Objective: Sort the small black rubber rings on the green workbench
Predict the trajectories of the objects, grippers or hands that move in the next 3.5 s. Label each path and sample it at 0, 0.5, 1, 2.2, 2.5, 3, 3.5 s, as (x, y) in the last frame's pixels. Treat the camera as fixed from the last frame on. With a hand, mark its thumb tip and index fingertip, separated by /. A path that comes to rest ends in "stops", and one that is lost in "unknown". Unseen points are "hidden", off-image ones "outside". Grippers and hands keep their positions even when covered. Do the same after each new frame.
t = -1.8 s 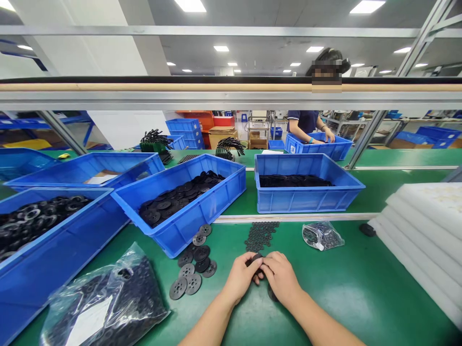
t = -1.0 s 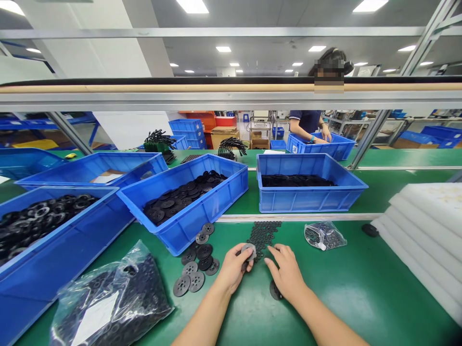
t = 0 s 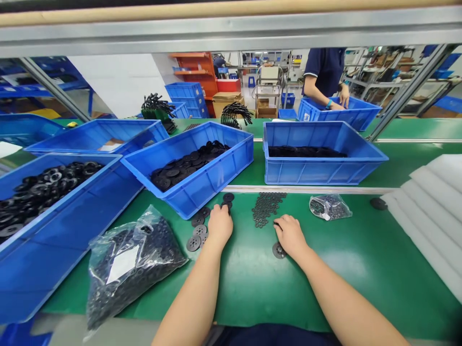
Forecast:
black perforated plastic disc: (228, 197) (228, 197) (228, 197) (229, 197) (241, 204) (261, 226) (260, 224)
left hand: (227, 213)/(227, 210) (237, 217)/(228, 214) (257, 214)/(253, 217) (232, 198)/(231, 196) (239, 201)/(240, 202) (269, 223)/(266, 226) (273, 225)/(267, 227)

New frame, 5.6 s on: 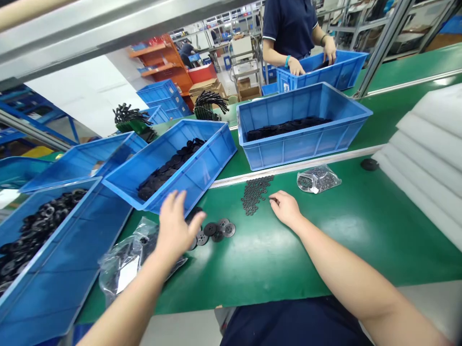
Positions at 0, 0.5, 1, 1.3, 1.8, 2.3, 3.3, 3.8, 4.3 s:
handful of black plastic discs: hidden (227, 210) (217, 206) (234, 218) (243, 213) (234, 210) (248, 215) (239, 209) (239, 209)
left hand: (204, 212)/(186, 192) (228, 214)/(223, 206) (218, 209)/(217, 209) (238, 222)/(231, 223) (250, 209)/(248, 206) (230, 201)/(235, 207) (253, 214)/(254, 209) (241, 206)/(242, 204) (240, 206)/(241, 203)
right hand: (272, 201)/(268, 200) (266, 206)/(263, 200) (267, 206)/(266, 205) (267, 207)/(266, 207) (265, 208)/(263, 207) (265, 206)/(263, 205) (254, 218)/(251, 215) (252, 229)/(258, 221) (259, 232)/(263, 222)

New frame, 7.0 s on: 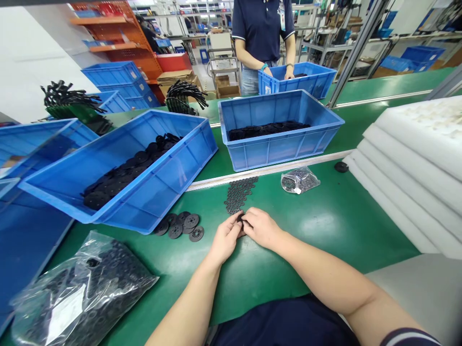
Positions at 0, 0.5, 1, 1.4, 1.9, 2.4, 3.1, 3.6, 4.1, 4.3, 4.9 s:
handful of black plastic discs: (240, 219) (242, 219) (243, 219) (243, 219) (242, 220) (241, 218) (226, 216) (230, 224) (242, 229) (234, 223) (236, 224)
left hand: (244, 221)/(246, 211) (246, 222)/(245, 212) (246, 221)/(245, 213) (245, 219)/(245, 213) (244, 220)/(244, 211) (247, 221)/(245, 213) (230, 212)/(226, 212) (241, 221)/(238, 221) (246, 234)/(239, 229) (245, 223)/(238, 226) (238, 215)/(240, 217)
right hand: (244, 222)/(242, 225) (244, 222)/(242, 224) (247, 220)/(243, 222) (248, 219)/(241, 221) (247, 216)/(244, 218) (246, 221)/(247, 219) (249, 206)/(249, 192) (249, 208)/(247, 197) (253, 207)/(250, 204) (257, 204)/(253, 201) (256, 209)/(255, 210)

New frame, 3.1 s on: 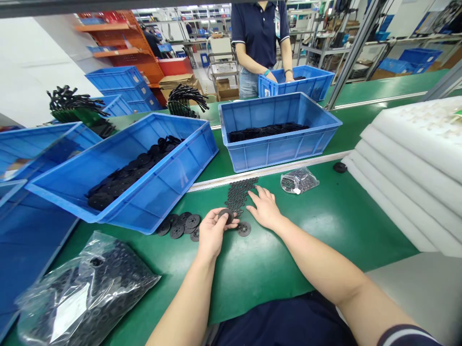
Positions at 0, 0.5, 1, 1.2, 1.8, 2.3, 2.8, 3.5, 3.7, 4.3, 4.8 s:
handful of black plastic discs: (226, 216) (230, 224) (242, 229) (234, 223) (236, 224) (235, 223) (237, 227) (236, 225) (217, 216) (201, 218) (200, 214)
left hand: (230, 212)/(226, 212) (241, 221)/(238, 220) (246, 234)/(239, 229) (245, 223)/(238, 226) (238, 215)/(240, 217) (238, 215)/(241, 216) (240, 216)/(244, 217) (242, 218)/(244, 219) (219, 210)/(221, 210) (205, 218)/(198, 217) (204, 211)/(200, 208)
right hand: (249, 207)/(249, 193) (249, 208)/(246, 198) (253, 207)/(250, 204) (256, 204)/(253, 202) (256, 209)/(255, 210) (256, 212)/(255, 211) (244, 219)/(242, 219) (242, 220)/(238, 219) (244, 218)/(241, 209) (249, 216)/(245, 214) (251, 213)/(249, 213)

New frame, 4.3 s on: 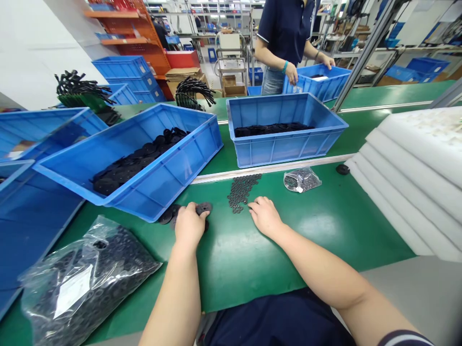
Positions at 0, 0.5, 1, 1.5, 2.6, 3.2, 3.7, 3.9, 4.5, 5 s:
handful of black plastic discs: (204, 210) (205, 204) (229, 211) (239, 216) (213, 210) (206, 207) (229, 211) (235, 214) (237, 216) (186, 208)
left hand: (208, 210)/(201, 208) (209, 201)/(205, 199) (232, 206)/(230, 199) (244, 212)/(247, 205) (217, 209)/(211, 211) (207, 203)/(202, 200) (234, 208)/(231, 199) (240, 209)/(240, 204) (244, 212)/(243, 207) (183, 197)/(181, 199)
right hand: (251, 210)/(248, 209) (253, 208)/(251, 208) (249, 207)/(248, 206) (242, 215)/(239, 218) (248, 212)/(247, 212) (249, 208)/(246, 207) (249, 209)/(244, 206) (246, 212)/(240, 209) (244, 214)/(238, 212) (205, 269)/(200, 239)

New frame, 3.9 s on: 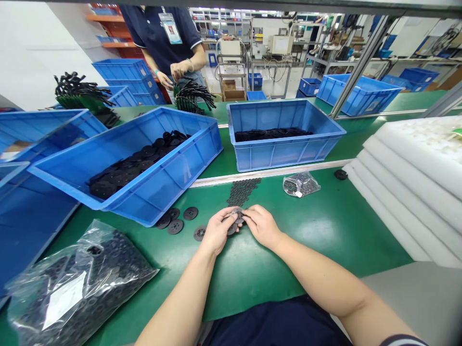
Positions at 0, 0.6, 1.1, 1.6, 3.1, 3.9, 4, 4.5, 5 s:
handful of black plastic discs: (235, 219) (237, 221) (185, 213) (199, 215) (229, 212) (228, 214) (228, 215) stops
black perforated plastic disc: (200, 234) (200, 234) (201, 233) (233, 226) hidden hidden hidden hidden hidden
left hand: (240, 214)/(239, 209) (244, 217)/(243, 212) (183, 201)/(181, 204) (201, 207)/(202, 200) (230, 208)/(225, 215) (231, 209)/(230, 207) (231, 209)/(230, 207) (239, 213)/(237, 212) (235, 212)/(231, 212)
right hand: (246, 217)/(239, 214) (243, 219)/(238, 217) (204, 276)/(199, 245) (237, 239)/(232, 239) (250, 208)/(249, 203) (248, 210)/(247, 209) (248, 212)/(247, 212) (238, 217)/(235, 216) (237, 217)/(234, 210)

